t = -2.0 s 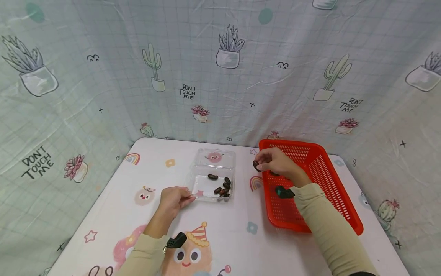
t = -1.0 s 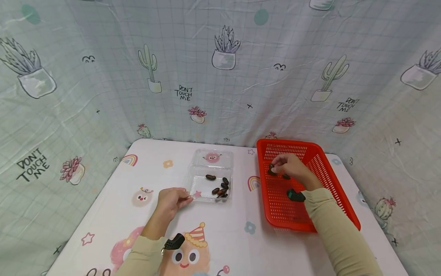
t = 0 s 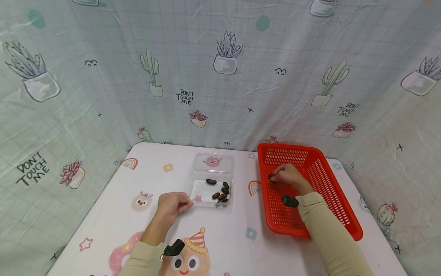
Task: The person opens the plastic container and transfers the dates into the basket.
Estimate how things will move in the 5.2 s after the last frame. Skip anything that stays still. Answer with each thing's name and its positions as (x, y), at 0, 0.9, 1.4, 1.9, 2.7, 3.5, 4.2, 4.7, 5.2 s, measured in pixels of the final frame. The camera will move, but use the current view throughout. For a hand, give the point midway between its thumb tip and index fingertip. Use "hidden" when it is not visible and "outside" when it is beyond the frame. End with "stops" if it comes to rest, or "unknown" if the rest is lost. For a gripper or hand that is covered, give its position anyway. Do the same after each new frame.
brown date: (216, 195) (216, 195) (216, 195) (216, 195) (216, 195) (211, 193) (207, 191) (217, 181) (241, 174)
right hand: (272, 178) (271, 184) (272, 186) (271, 171) (238, 169) (211, 201) (207, 195) (215, 185) (238, 177)

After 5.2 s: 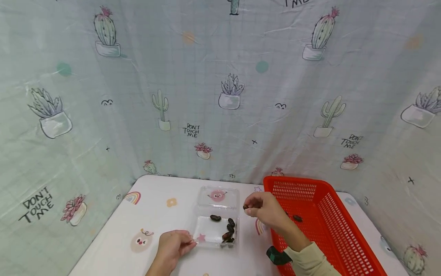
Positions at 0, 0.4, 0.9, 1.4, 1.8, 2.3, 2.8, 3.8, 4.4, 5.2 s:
brown date: (246, 206) (267, 201) (288, 201) (298, 202) (298, 204) (296, 207) (293, 212) (288, 218) stops
right hand: (243, 209) (265, 203) (285, 203) (296, 203) (296, 204) (293, 205) (292, 211) (292, 206) (246, 192) (212, 215)

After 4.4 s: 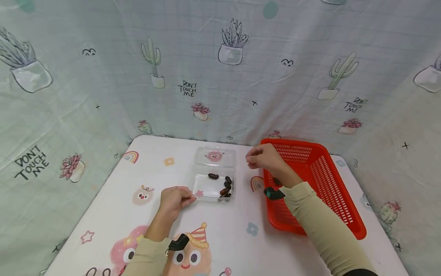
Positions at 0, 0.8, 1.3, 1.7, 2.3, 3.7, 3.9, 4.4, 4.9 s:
plump dark date: (213, 176) (211, 175) (213, 175) (216, 176) (220, 177) (277, 169) (282, 171) (291, 174) (295, 180)
right hand: (244, 158) (210, 178) (213, 183) (216, 187) (213, 173) (273, 164) (278, 165) (288, 168) (292, 174)

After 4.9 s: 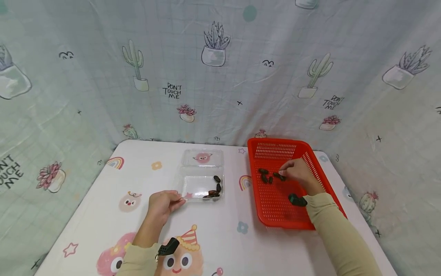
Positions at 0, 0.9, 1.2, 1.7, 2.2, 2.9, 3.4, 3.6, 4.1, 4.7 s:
slim dark date: (207, 197) (207, 197) (207, 197) (207, 197) (207, 197) (206, 196) (205, 196) (203, 192) (216, 179) (239, 170)
right hand: (279, 172) (279, 179) (281, 172) (255, 162) (226, 165) (205, 196) (205, 198) (204, 194) (216, 182) (238, 174)

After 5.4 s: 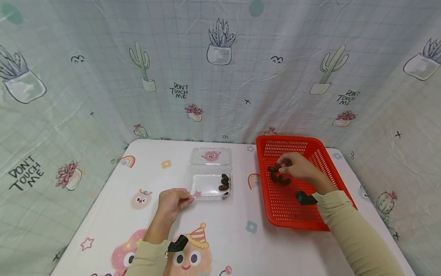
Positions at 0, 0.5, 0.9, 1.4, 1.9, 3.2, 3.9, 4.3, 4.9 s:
slim dark date: (278, 166) (293, 175) (298, 180) stops
reddish-brown date: (223, 188) (223, 188) (223, 188) (223, 188) (223, 188) (223, 188) (220, 178) (218, 172) (232, 175)
right hand: (278, 170) (293, 178) (300, 182) (299, 184) (297, 182) (218, 182) (218, 189) (215, 175) (230, 171)

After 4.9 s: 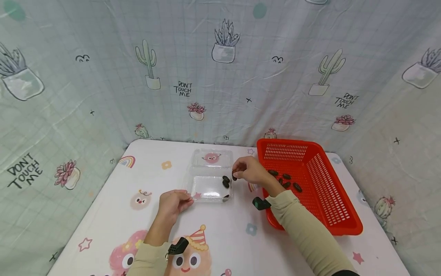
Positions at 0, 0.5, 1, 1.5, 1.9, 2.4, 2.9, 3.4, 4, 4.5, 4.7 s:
reddish-brown date: (234, 176) (242, 170) (257, 161) (274, 166) (276, 174) (273, 185) (271, 188) (271, 188) (269, 182) stops
right hand: (231, 173) (241, 168) (259, 159) (276, 165) (279, 172) (274, 184) (270, 186) (270, 184) (271, 165) (242, 159) (228, 168)

